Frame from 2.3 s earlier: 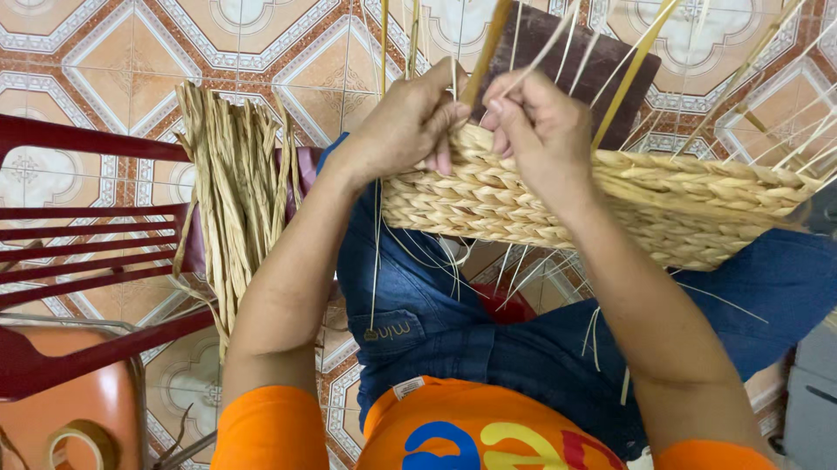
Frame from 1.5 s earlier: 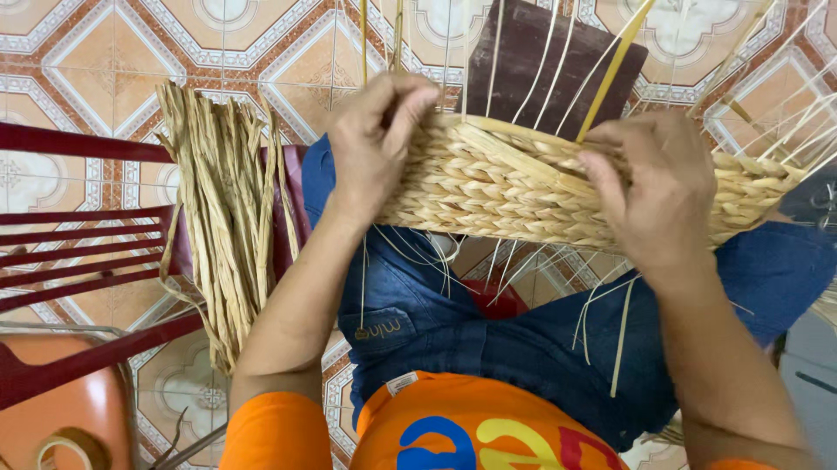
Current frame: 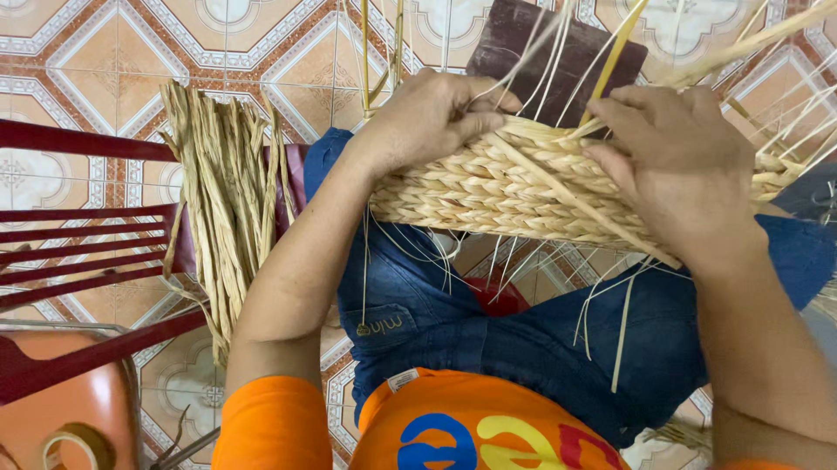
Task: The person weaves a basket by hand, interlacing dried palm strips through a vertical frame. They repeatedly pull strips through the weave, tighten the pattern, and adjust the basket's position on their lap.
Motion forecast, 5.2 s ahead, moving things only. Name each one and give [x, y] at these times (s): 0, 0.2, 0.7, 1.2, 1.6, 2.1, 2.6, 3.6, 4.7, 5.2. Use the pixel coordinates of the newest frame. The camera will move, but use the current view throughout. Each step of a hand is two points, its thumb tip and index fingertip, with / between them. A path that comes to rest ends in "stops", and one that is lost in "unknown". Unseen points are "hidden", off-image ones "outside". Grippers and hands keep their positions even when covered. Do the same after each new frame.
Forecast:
left hand: [493, 119]/[498, 113] [487, 95]/[492, 105] [506, 130]/[508, 113] [484, 104]/[491, 106] [512, 123]/[499, 115] [497, 104]/[488, 106] [517, 112]/[517, 111] [516, 104]/[512, 97] [538, 106]/[535, 96] [535, 102]/[543, 97]
right hand: [596, 157]/[603, 118] [600, 166]/[611, 155] [621, 161]/[603, 155] [531, 153]/[541, 146] [565, 159]/[566, 138] [521, 123]/[515, 122] [589, 147]/[603, 125] [576, 204]/[572, 189] [639, 118]/[629, 102] [626, 175]/[641, 168]

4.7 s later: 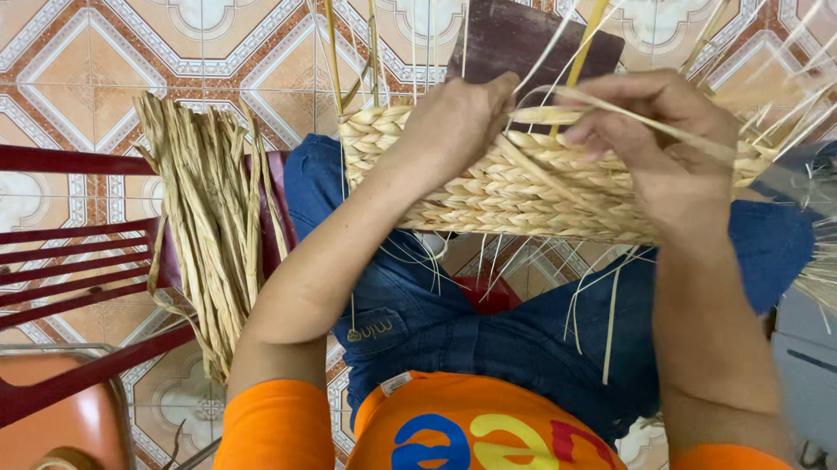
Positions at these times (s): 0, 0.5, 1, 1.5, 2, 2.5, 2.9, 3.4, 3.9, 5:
woven basket on a wire frame: [543, 176] [545, 179] [544, 180] [541, 179] [540, 174] [531, 184] [509, 175] [509, 169] [529, 175] [529, 175]
long dried palm strip: hidden hidden hidden hidden hidden hidden hidden [194, 207] [169, 170] [742, 247]
left hand: [507, 105]/[504, 95] [502, 102]/[511, 96] [527, 133]/[524, 120] [509, 113]/[504, 109] [531, 100]/[535, 98] [198, 181]/[192, 173] [233, 227]/[215, 232] [257, 238]/[233, 232] [206, 241]/[219, 231] [483, 224]/[494, 200]
right hand: [599, 113]/[590, 97] [599, 168]/[614, 161] [595, 143]/[580, 137] [511, 115]/[511, 113] [581, 142]/[602, 144] [584, 251]/[588, 229] [613, 237]/[609, 219] [585, 230]/[580, 211] [583, 224]/[577, 205] [806, 158]/[795, 149]

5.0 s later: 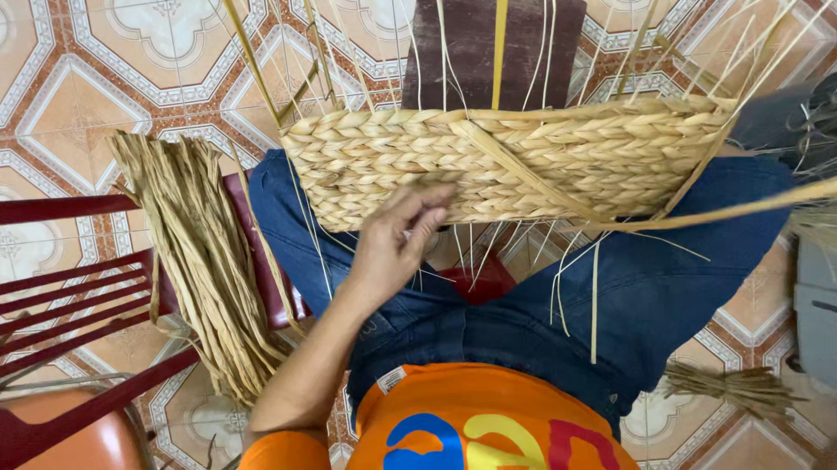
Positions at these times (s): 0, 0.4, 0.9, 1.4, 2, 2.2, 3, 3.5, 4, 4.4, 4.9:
long dried palm strip: [732, 211] [668, 124] [674, 148] [650, 134] [559, 126] [561, 124] [669, 163] [617, 172] [671, 150] [631, 103] [657, 26]
left hand: [447, 216]/[455, 191] [471, 112]/[466, 100] [468, 139]/[458, 132] [473, 109]/[463, 103] [493, 127]/[485, 127] [492, 104]/[474, 114] [496, 107]/[497, 113] [414, 86]/[424, 68] [482, 139]/[508, 116] [515, 111]/[506, 106] [503, 124]/[502, 108]
right hand: [779, 110]/[768, 102] [675, 116]/[681, 101] [487, 120]/[488, 108] [482, 135]/[501, 122] [564, 119]/[544, 105] [550, 121]/[550, 111] [547, 54]/[544, 41] [754, 126]/[763, 115] [538, 139]/[540, 120] [540, 167]/[530, 155] [533, 55]/[535, 59]

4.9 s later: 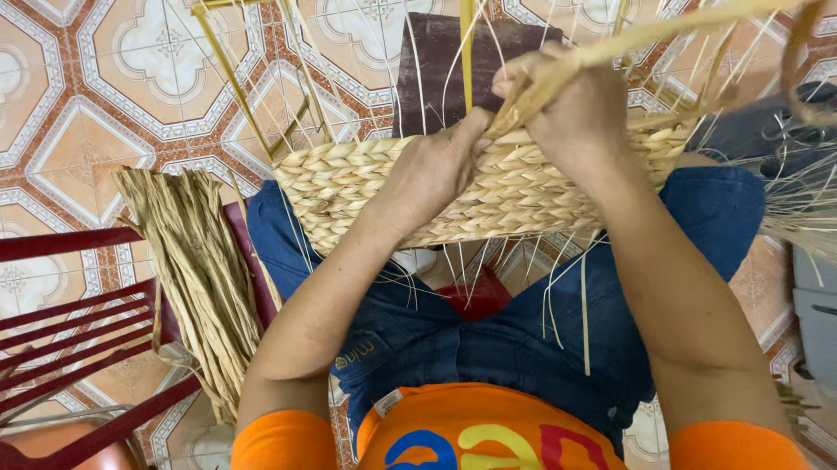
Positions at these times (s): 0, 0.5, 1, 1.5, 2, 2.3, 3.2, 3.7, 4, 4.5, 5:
woven basket on a wire frame: [481, 185] [481, 178] [479, 186] [478, 190] [477, 191] [470, 190] [472, 187] [466, 188] [466, 185] [461, 194] [463, 186]
long dried palm strip: [628, 43] [670, 106] [617, 142] [567, 142] [585, 156] [583, 161] [630, 143] [662, 90] [677, 87] [614, 148] [630, 141]
left hand: [486, 142]/[484, 127] [497, 121]/[500, 109] [498, 116]/[508, 107] [527, 134]/[514, 137] [509, 115]/[501, 124] [524, 116]/[516, 122] [527, 130]/[535, 112] [526, 134]/[524, 123] [527, 124]/[520, 124] [547, 127]/[554, 131] [529, 129]/[523, 106]
right hand: [510, 78]/[512, 81] [560, 134]/[557, 135] [563, 127]/[583, 122] [576, 148]/[569, 138] [590, 75]/[581, 74] [596, 105]/[587, 99] [552, 168]/[564, 141] [559, 124]/[550, 106] [639, 81]/[637, 89] [581, 140]/[590, 121] [591, 153]/[599, 145]

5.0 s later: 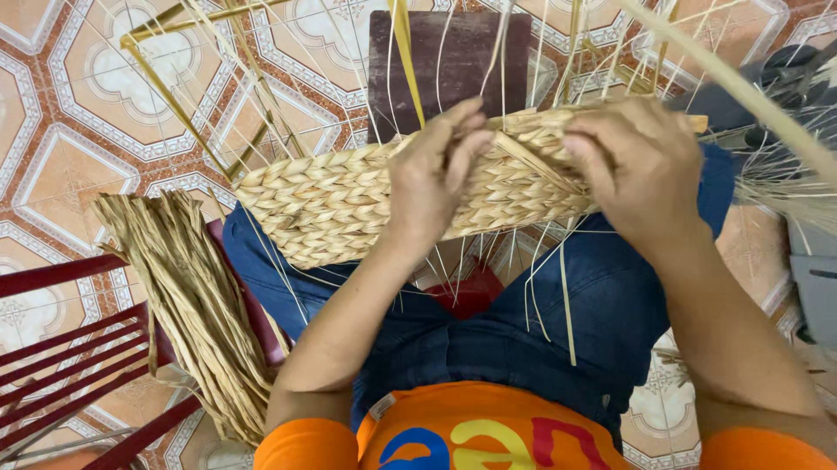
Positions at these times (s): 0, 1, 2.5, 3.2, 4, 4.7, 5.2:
woven basket on a wire frame: [432, 189] [448, 186] [440, 193] [443, 194] [442, 195] [485, 205] [488, 205]
long dried palm strip: [602, 124] [603, 133] [586, 95] [712, 67] [617, 122] [601, 137] [601, 137]
left hand: [491, 126]/[483, 102] [523, 112]/[516, 111] [553, 109]/[542, 113] [548, 105]/[542, 107] [567, 100]/[575, 93] [202, 187]/[213, 181] [198, 195]/[212, 189]
right hand: [557, 144]/[564, 135] [648, 42]/[640, 47] [608, 131]/[606, 119] [716, 80]/[688, 76] [644, 135]/[660, 120] [699, 108]/[682, 103] [694, 106]/[674, 103]

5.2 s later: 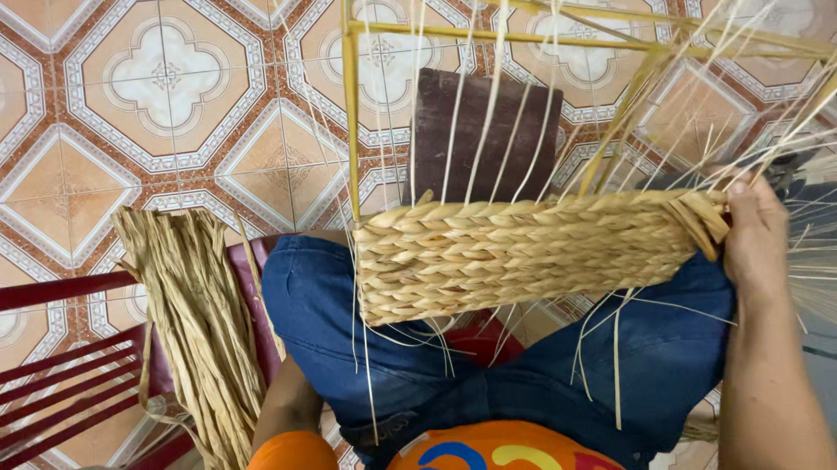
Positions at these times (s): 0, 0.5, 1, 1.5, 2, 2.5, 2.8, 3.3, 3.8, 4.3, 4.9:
woven basket on a wire frame: [530, 252] [504, 231] [507, 230] [533, 239] [515, 231] [514, 226] [506, 228] [519, 223] [530, 225] [526, 224] [507, 231]
long dried palm strip: [704, 215] [704, 215] [704, 215] [717, 194] [721, 195] [711, 191] [700, 198] [735, 190] [790, 175] [835, 148] [748, 170]
left hand: [248, 215]/[260, 211] [232, 252]/[233, 231] [337, 233]/[333, 215] [594, 224]/[608, 189] [647, 166]/[641, 161] [626, 154]/[621, 150] [631, 159]/[631, 161] [636, 135]/[634, 137] [668, 169]/[658, 166] [657, 164]/[651, 159] [646, 167]/[650, 166]
right hand: [733, 186]/[714, 180] [700, 160]/[685, 161] [695, 156]/[678, 151] [664, 222]/[682, 214] [785, 160]/[790, 149] [723, 116]/[717, 116] [706, 135]/[709, 128] [702, 176]/[716, 168] [753, 184]/[751, 169] [730, 128]/[732, 126] [727, 182]/[726, 150]

